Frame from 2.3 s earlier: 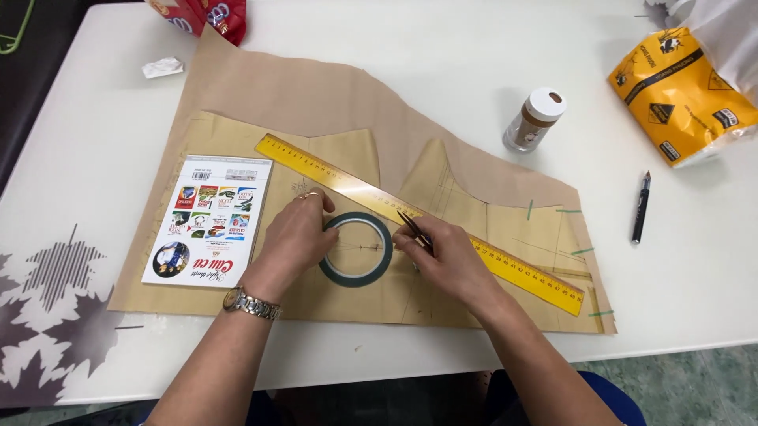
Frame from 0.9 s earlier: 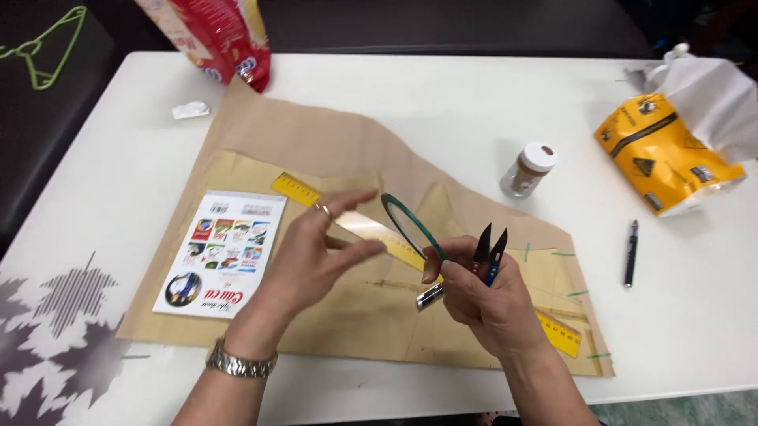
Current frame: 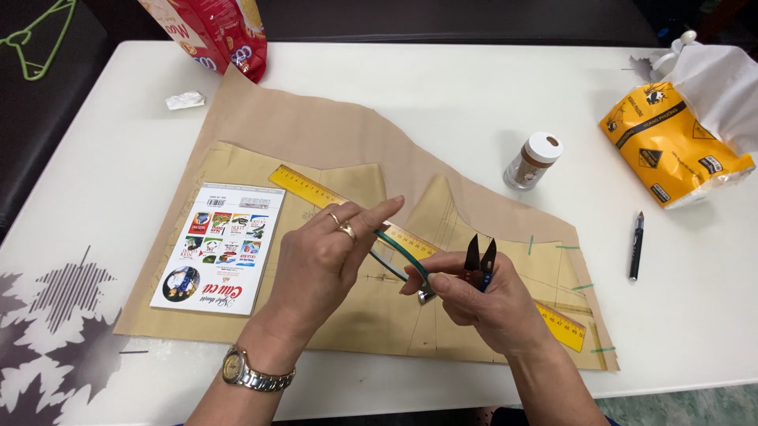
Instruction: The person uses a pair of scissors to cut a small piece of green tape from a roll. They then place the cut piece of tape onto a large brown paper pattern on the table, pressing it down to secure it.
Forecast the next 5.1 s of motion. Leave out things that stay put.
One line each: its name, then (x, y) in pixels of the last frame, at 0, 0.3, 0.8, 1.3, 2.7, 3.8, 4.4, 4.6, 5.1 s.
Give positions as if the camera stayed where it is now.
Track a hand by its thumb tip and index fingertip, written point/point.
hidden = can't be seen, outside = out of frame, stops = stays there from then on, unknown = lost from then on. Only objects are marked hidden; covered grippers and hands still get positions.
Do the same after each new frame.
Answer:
green tape roll: (397, 258) (400, 265) (403, 255) (406, 262) (405, 273) (437, 243) (425, 271) stops
small red and blue scissors: (480, 262) (474, 257) (490, 255) (485, 252) (467, 254) (551, 279) (502, 246) (493, 246) (494, 246)
left hand: (374, 224)/(397, 200) (363, 234)/(419, 218) (371, 226)/(386, 193) (345, 234)/(400, 211) (360, 231)/(411, 226) (400, 246)/(410, 232) (419, 262)/(419, 262) (422, 266)/(421, 264) (416, 261)/(419, 259)
right hand: (433, 278)/(408, 272) (430, 279)/(410, 268) (444, 279)/(422, 279) (438, 277)/(423, 275) (429, 294)/(419, 273) (476, 276)/(451, 293) (455, 278)/(429, 271) (450, 279)/(432, 277) (452, 281)/(429, 270)

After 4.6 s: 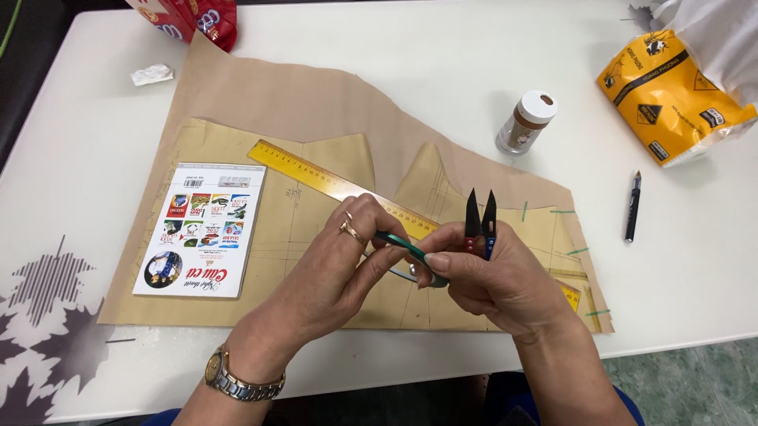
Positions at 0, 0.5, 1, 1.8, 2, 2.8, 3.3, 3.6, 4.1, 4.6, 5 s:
green tape roll: (409, 257) (406, 258) (407, 258) (413, 261) (415, 275) (409, 287) (413, 291) (412, 293) (436, 296) (423, 305) (389, 341)
small red and blue scissors: (480, 222) (481, 222) (479, 223) (492, 245) (486, 247) (470, 250) (471, 252) (466, 253) (460, 249) (437, 269) (440, 269)
left hand: (402, 248)/(400, 246) (394, 244)/(398, 242) (393, 243)/(398, 240) (363, 216)/(377, 234) (367, 234)/(380, 214) (382, 239)/(375, 235) (384, 248)/(380, 235) (386, 245)/(373, 239) (351, 235)/(351, 235) (357, 230)/(364, 242) (371, 253)/(377, 262)
right hand: (434, 260)/(416, 258) (436, 262)/(413, 251) (434, 259)/(417, 248) (430, 236)/(434, 195) (429, 241)/(422, 205) (418, 248)/(408, 216) (418, 251)/(407, 219) (416, 252)/(403, 219) (418, 258)/(406, 239) (408, 280)/(411, 285) (448, 276)/(401, 248)

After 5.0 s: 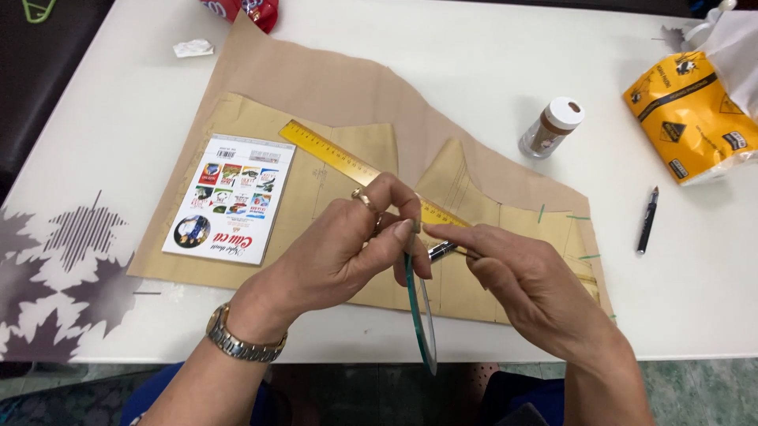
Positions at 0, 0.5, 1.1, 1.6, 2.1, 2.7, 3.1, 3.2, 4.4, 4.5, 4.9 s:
green tape roll: (420, 310) (422, 329) (419, 281) (390, 282) (365, 206) (372, 209) (376, 200) (371, 201) (333, 229) stops
small red and blue scissors: (470, 252) (457, 286) (510, 279) (527, 260) (512, 276) (516, 271) (655, 196) (659, 193) (608, 160) (595, 161) (541, 165)
small piece of green tape: hidden hidden hidden (425, 226) (428, 222) (434, 223) (554, 189) (562, 185) (553, 182) (544, 185) (512, 197)
left hand: (414, 226)/(414, 238) (426, 244)/(419, 247) (417, 226)/(414, 229) (405, 218)/(397, 214) (404, 223)/(395, 224) (409, 224)/(403, 222) (354, 186)/(352, 138) (342, 183)/(342, 139) (465, 249)/(475, 227) (468, 247)/(478, 225) (470, 254)/(488, 226)
right hand: (479, 258)/(432, 231) (445, 289)/(447, 286) (468, 258)/(459, 257) (458, 244)/(457, 235) (434, 251)/(461, 252) (458, 237)/(462, 253) (576, 193)/(579, 205) (585, 191)/(588, 200) (571, 178)/(572, 184) (560, 181)/(561, 187) (522, 189)/(530, 194)

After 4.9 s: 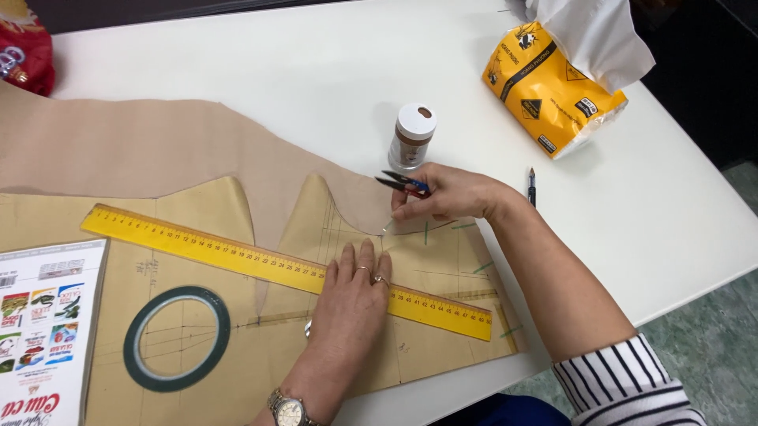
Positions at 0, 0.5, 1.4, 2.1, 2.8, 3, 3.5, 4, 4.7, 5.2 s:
small red and blue scissors: (405, 185) (413, 197) (390, 196) (386, 196) (381, 197) (382, 196) (385, 193) (449, 171) (376, 300) (335, 350)
small piece of green tape: (386, 228) (397, 242) (382, 232) (381, 235) (382, 237) (384, 232) (382, 231) (384, 240) stops
left hand: (372, 291)/(383, 253) (378, 292)/(388, 254) (380, 280)/(373, 250) (383, 282)/(379, 243) (368, 284)/(377, 250) (374, 285)/(381, 264) (376, 281)/(375, 257) (369, 278)/(378, 249) (259, 392)/(276, 369) (273, 376)/(282, 366)
right hand: (393, 217)/(403, 219) (403, 230)/(406, 235) (389, 228)/(393, 229) (384, 228)/(389, 227) (390, 225)/(393, 225) (386, 226)/(394, 223) (387, 226)/(386, 216) (433, 176)/(427, 192) (357, 315)/(364, 327) (332, 384)/(330, 371)

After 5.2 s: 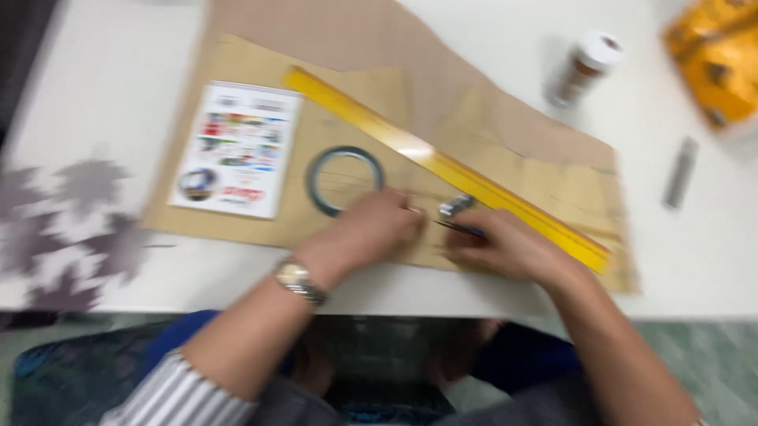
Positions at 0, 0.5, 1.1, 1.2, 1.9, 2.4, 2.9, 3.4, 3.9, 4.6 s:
small red and blue scissors: (464, 230) (498, 226) (467, 231) (464, 233) (509, 233) (492, 231) (472, 228) (447, 225) (525, 172) (527, 162)
left hand: (411, 232)/(416, 229) (423, 228)/(435, 226) (415, 221)/(417, 225) (410, 223)/(419, 223) (280, 225)/(283, 229) (179, 229)/(179, 232) (164, 217)/(162, 208) (233, 162)/(233, 157) (388, 153)/(392, 144) (435, 151)/(439, 141)
right hand: (455, 254)/(454, 246) (483, 259)/(479, 242) (451, 265)/(467, 252) (450, 268)/(463, 251) (493, 269)/(495, 256) unknown

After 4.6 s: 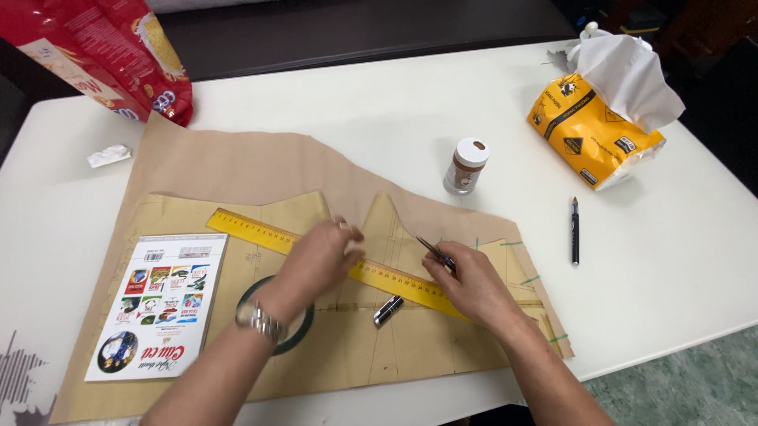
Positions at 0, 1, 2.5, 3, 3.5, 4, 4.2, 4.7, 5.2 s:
small red and blue scissors: (437, 254) (413, 245) (382, 278) stops
left hand: (356, 260)/(359, 249) (255, 302)/(253, 287) (393, 212)/(384, 200) (384, 203)/(387, 193) (385, 230)/(378, 231) (359, 241)/(387, 223) (359, 242)/(387, 223) (363, 243)/(387, 219) (379, 245)/(393, 214)
right hand: (428, 264)/(430, 268) (400, 247)/(399, 264) (404, 285)/(380, 261) (405, 288)/(378, 262) (402, 288)/(378, 262) (402, 288)/(377, 261) (401, 286)/(378, 262) stops

